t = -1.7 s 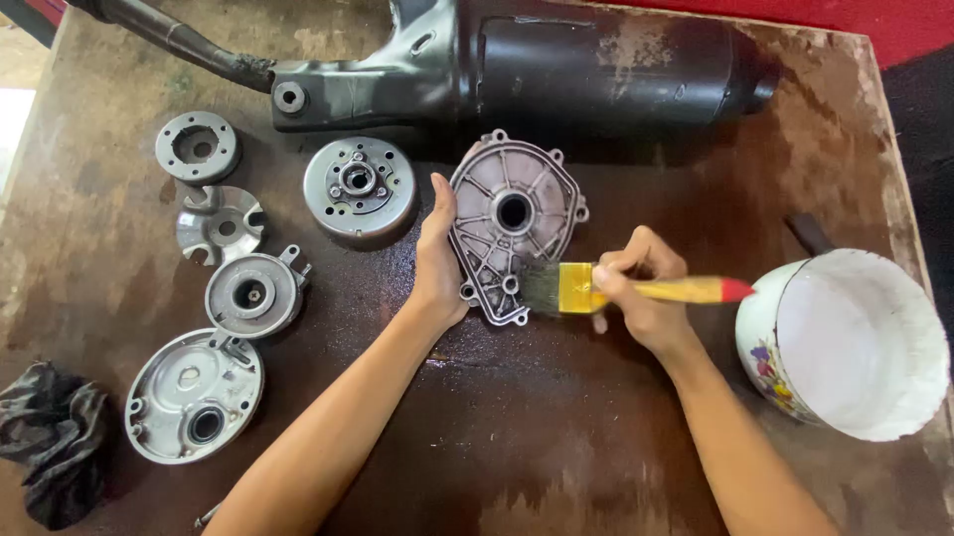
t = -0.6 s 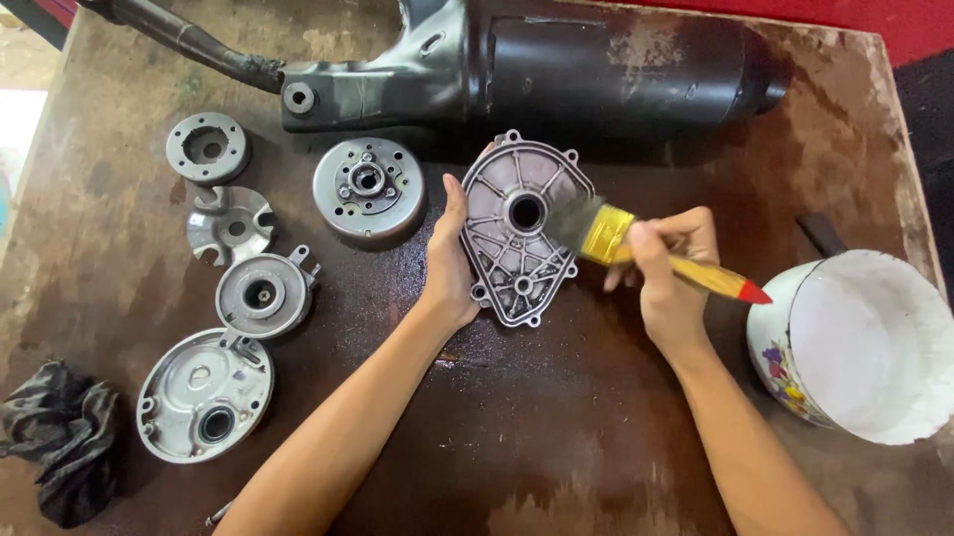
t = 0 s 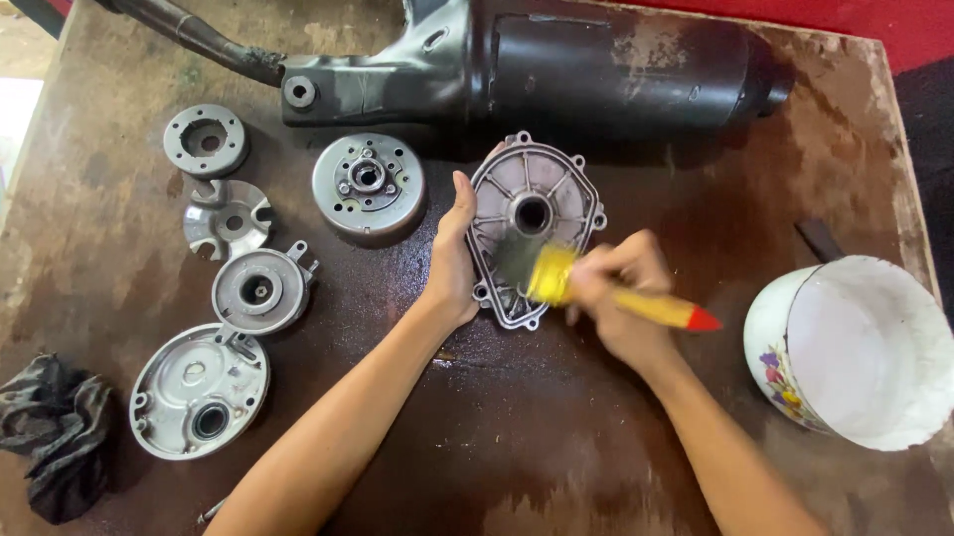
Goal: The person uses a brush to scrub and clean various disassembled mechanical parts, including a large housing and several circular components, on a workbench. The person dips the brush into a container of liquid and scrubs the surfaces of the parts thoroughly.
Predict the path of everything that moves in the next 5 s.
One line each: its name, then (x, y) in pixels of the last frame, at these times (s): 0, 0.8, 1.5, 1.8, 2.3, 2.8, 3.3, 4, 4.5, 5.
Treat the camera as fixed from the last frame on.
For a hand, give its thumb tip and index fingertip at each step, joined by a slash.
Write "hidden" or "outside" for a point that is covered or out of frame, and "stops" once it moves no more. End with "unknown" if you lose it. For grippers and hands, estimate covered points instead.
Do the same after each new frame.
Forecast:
yellow paintbrush with red tip: (604, 289) (591, 289) (643, 294) (659, 283) (658, 277) (657, 278) (655, 274) (634, 283) stops
left hand: (455, 172)/(516, 154) (470, 180)/(524, 162) (440, 175)/(503, 157) (445, 177)/(505, 161) (442, 177)/(507, 171) (442, 174)/(503, 159) (441, 176)/(504, 162) (436, 173)/(504, 159) (442, 175)/(514, 166) (444, 177)/(513, 169)
right hand: (579, 271)/(603, 264) (568, 268)/(591, 264) (616, 268)/(637, 275) (637, 256)/(655, 266) (637, 248)/(657, 256) (637, 254)/(654, 262) (636, 247)/(652, 256) (609, 257)/(634, 264) stops

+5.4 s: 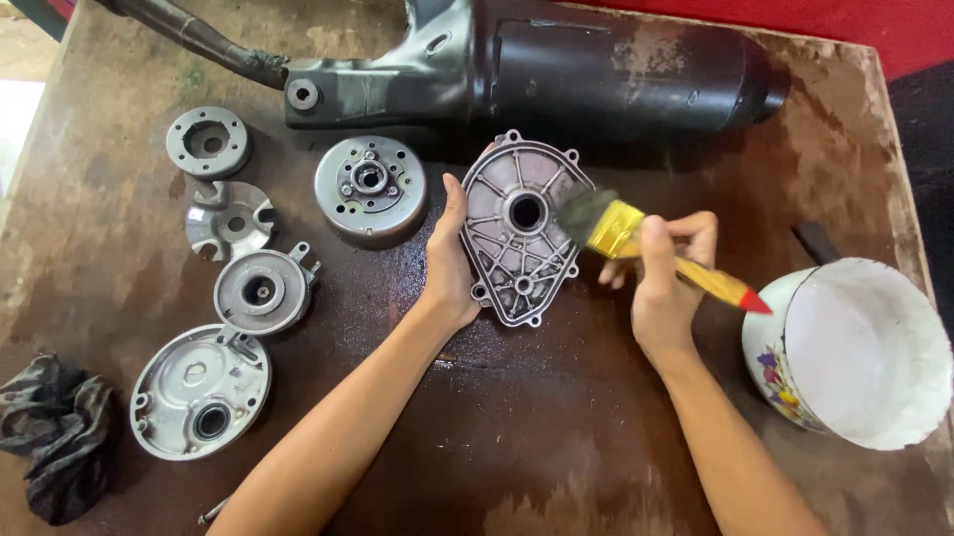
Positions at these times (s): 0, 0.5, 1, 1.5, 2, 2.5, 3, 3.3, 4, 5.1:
yellow paintbrush with red tip: (660, 258) (649, 263) (643, 272) (642, 279) (638, 286) (641, 287) (642, 288) (641, 288) (637, 271) (639, 284)
right hand: (653, 224)/(667, 232) (635, 232)/(646, 238) (624, 248)/(644, 249) (613, 253)/(634, 257) (610, 261)/(634, 268) (611, 262)/(635, 267) (617, 264)/(639, 267) (612, 266)/(637, 270) (622, 242)/(643, 247) (617, 257)/(637, 259)

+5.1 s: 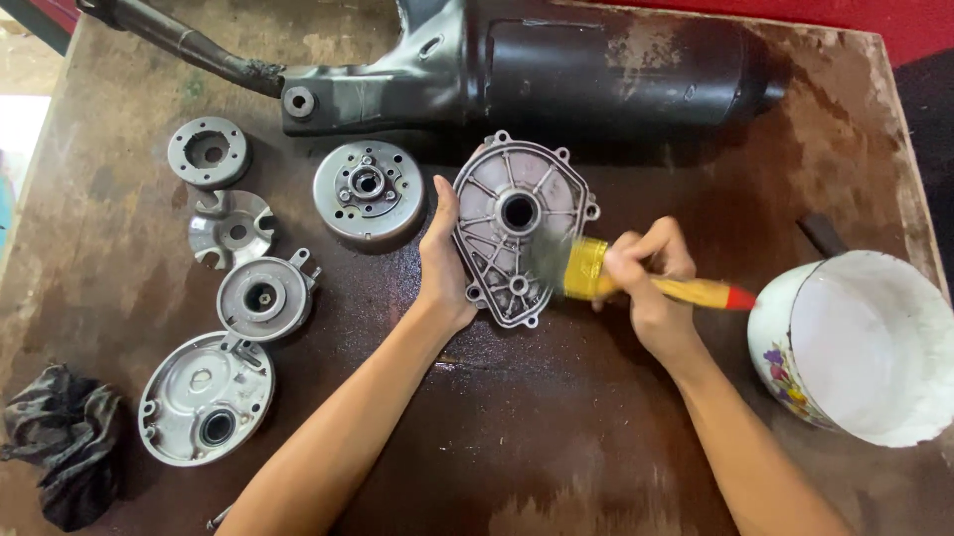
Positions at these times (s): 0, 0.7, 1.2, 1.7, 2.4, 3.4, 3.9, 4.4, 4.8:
yellow paintbrush with red tip: (638, 281) (658, 261) (653, 268) (638, 283) (652, 265) (664, 251) (661, 256) (658, 259) (639, 289)
right hand: (615, 255)/(635, 256) (643, 232)/(659, 239) (630, 243)/(645, 250) (609, 260)/(632, 262) (633, 238)/(655, 241) (652, 218)/(668, 230) (648, 226)/(664, 234) (644, 230)/(657, 240) (615, 264)/(641, 278)

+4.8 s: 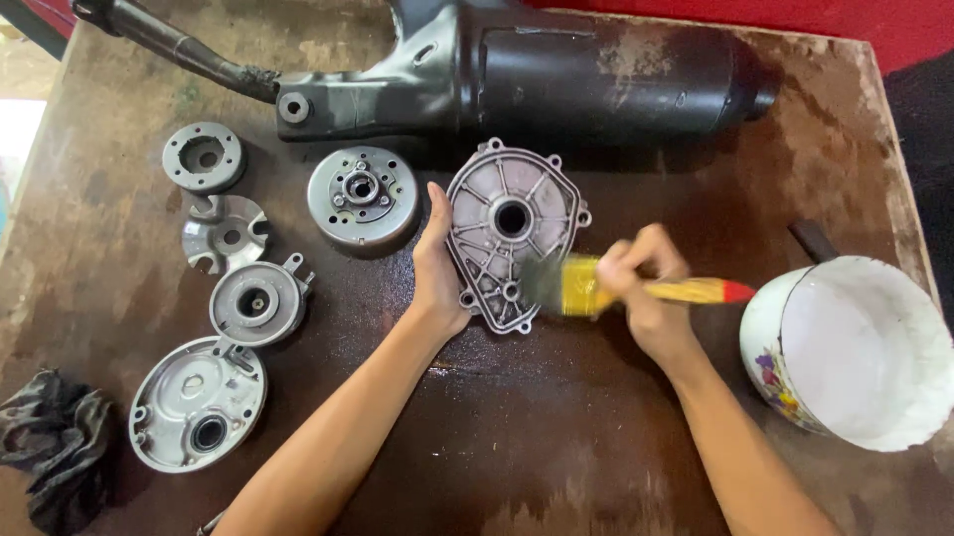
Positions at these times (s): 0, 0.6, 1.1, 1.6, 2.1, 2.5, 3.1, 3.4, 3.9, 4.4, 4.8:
yellow paintbrush with red tip: (632, 289) (619, 284) (617, 268) (614, 234) (625, 239) (602, 268) (607, 262) (608, 269) (602, 310) (633, 307) (667, 279)
ribbed metal gearbox housing cover: (510, 234) (537, 249) (543, 260) (542, 263) (544, 260) (542, 261) (541, 259) (544, 259) (540, 259) (531, 249) (526, 244)
left hand: (432, 183)/(504, 179) (461, 189)/(527, 179) (473, 192)/(555, 208) (474, 193)/(560, 212) (474, 195)/(552, 210) (471, 194)/(550, 209) (470, 194)/(547, 201) (474, 197)/(548, 214) (468, 195)/(538, 205) (453, 192)/(533, 195) (443, 194)/(521, 189)
right hand: (607, 265)/(633, 278) (572, 271)/(589, 276) (552, 281)/(562, 281) (563, 219)/(580, 223) (579, 216)/(599, 223) (557, 257)/(575, 258) (554, 258)/(574, 262) (552, 261)/(572, 271) (547, 310)/(568, 305) (581, 304)/(600, 305) (620, 257)/(637, 261)

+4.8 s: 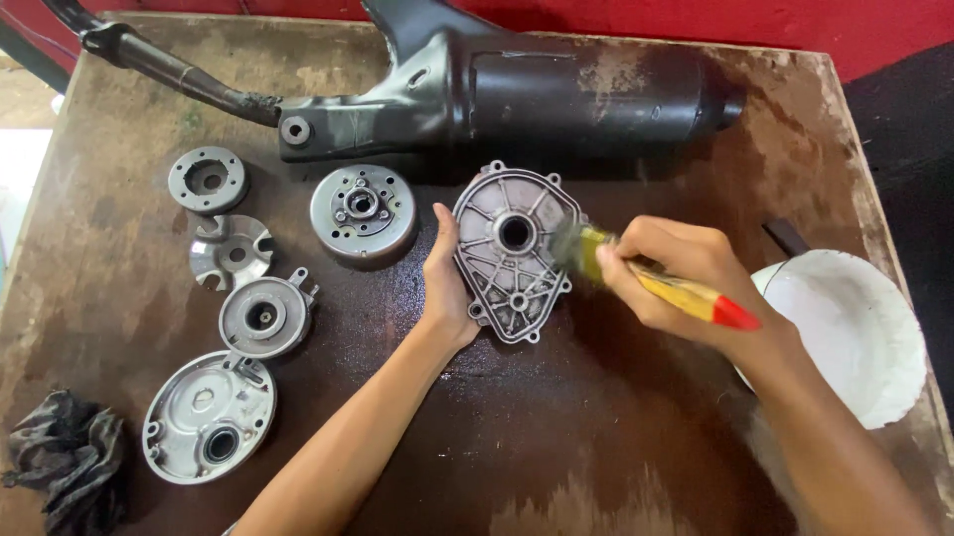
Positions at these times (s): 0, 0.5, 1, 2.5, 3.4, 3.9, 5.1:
yellow paintbrush with red tip: (647, 277) (642, 288) (640, 305) (623, 276) (582, 274) (591, 262) (626, 312)
ribbed metal gearbox housing cover: (516, 250) (516, 251) (519, 254) (520, 255) (531, 265) stops
left hand: (437, 204)/(509, 199) (437, 204)/(509, 202) (442, 204)/(513, 200) (442, 204)/(523, 207) (458, 207)/(536, 219) (457, 207)/(533, 223) (453, 205)/(523, 210)
right hand: (604, 258)/(619, 261) (591, 273)/(605, 280) (588, 300)/(605, 308) (574, 255)/(592, 261) (536, 263)/(560, 260) (545, 243)/(560, 252) (579, 312)/(590, 311)

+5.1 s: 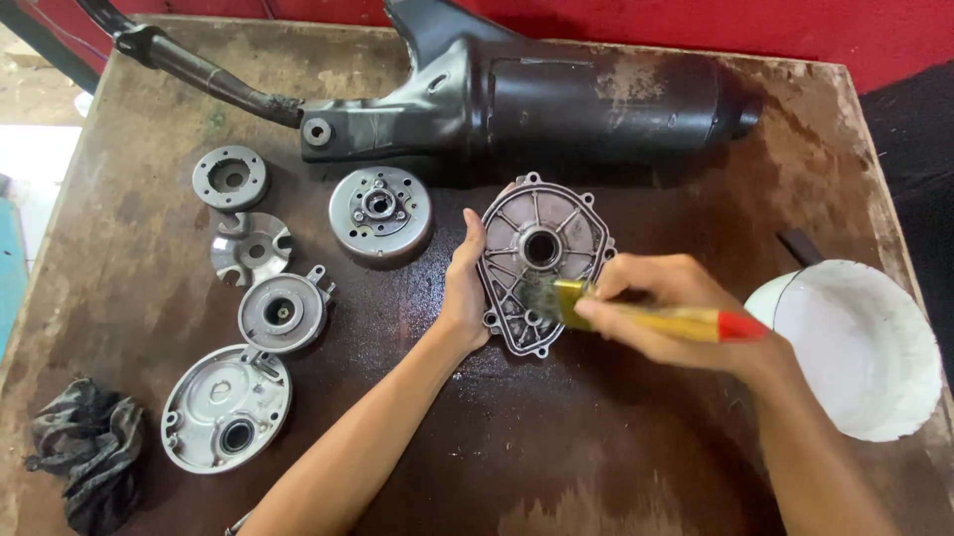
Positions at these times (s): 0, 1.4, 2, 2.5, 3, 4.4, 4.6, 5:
yellow paintbrush with red tip: (635, 314) (567, 257) (560, 262) (603, 376) (751, 431) (669, 257) (666, 268) (653, 297)
ribbed metal gearbox housing cover: (538, 264) (454, 196) (468, 187) (202, 292) stops
round silver cover with black seal: (225, 408) (225, 408) (225, 408) (493, 317) (506, 358) (573, 254) (560, 249) (550, 250)
left hand: (465, 208)/(535, 214) (386, 146)/(423, 135) (434, 178)/(404, 132) (489, 323)/(450, 262) (496, 350)/(494, 330) (525, 223)/(557, 193) (506, 218)/(538, 192) (501, 220)/(531, 191)
right hand: (588, 314)/(599, 313) (518, 246)/(527, 229) (516, 247)/(526, 233) (565, 341)/(562, 327) (678, 389)/(692, 351) (625, 219)/(630, 223) (618, 247)/(620, 245) (612, 269)/(613, 272)

